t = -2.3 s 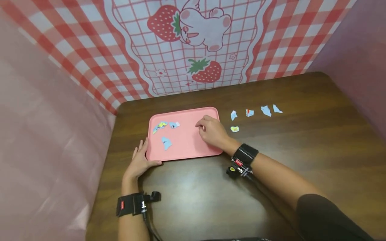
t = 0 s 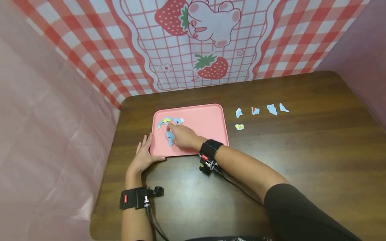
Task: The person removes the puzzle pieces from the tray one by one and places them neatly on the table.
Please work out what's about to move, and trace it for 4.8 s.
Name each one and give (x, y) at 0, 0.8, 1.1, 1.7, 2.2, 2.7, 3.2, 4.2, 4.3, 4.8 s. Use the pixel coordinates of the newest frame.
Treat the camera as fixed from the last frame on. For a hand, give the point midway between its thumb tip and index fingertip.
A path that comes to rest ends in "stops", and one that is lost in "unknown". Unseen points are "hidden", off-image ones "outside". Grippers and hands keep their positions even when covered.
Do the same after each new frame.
large light blue puzzle piece: (170, 138) (185, 137) (197, 133) (228, 125) (247, 123) (257, 123) (256, 123) hidden hidden (258, 123)
right hand: (175, 135) (188, 134) (200, 129) (231, 121) (251, 119) (261, 119) (263, 120) (250, 119) (244, 120) (208, 121)

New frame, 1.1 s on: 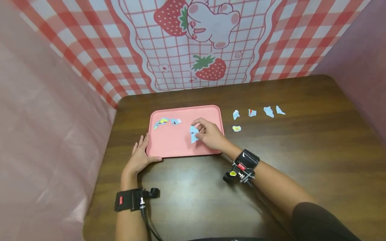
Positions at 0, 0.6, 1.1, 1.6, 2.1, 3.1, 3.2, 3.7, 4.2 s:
large light blue puzzle piece: (194, 134) (225, 127) (244, 124) (254, 125) (253, 125) hidden hidden (254, 125) (254, 125)
right hand: (197, 130) (228, 123) (248, 121) (258, 121) (259, 122) (247, 121) (241, 121) (206, 122) (190, 126)

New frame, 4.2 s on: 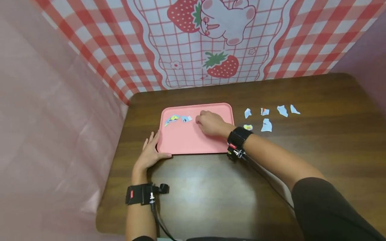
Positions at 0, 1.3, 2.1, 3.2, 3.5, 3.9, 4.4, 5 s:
blue puzzle piece with pink-white corner: (186, 118) (183, 120) (197, 128) (266, 128) (282, 123) (287, 124) (285, 125) (282, 125)
right hand: (200, 123) (188, 121) (203, 129) (273, 126) (285, 122) (291, 123) (288, 123) (286, 120)

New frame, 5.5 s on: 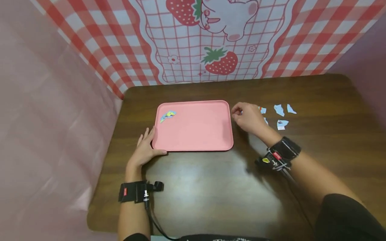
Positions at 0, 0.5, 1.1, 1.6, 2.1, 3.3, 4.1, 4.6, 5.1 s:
long blue and yellow puzzle piece: (168, 116) (168, 116) (168, 116) (166, 119) (169, 119) (184, 120) (210, 112) (234, 116) (266, 119)
right hand: (236, 114) (194, 119) (176, 114) (172, 117) (177, 119) (189, 117) (216, 110) (240, 115) (273, 118)

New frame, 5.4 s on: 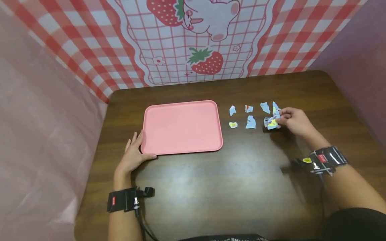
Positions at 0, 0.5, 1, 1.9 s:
long blue and yellow puzzle piece: (274, 117) (285, 118) (285, 120) hidden
right hand: (279, 118) (290, 118) (292, 121) unknown

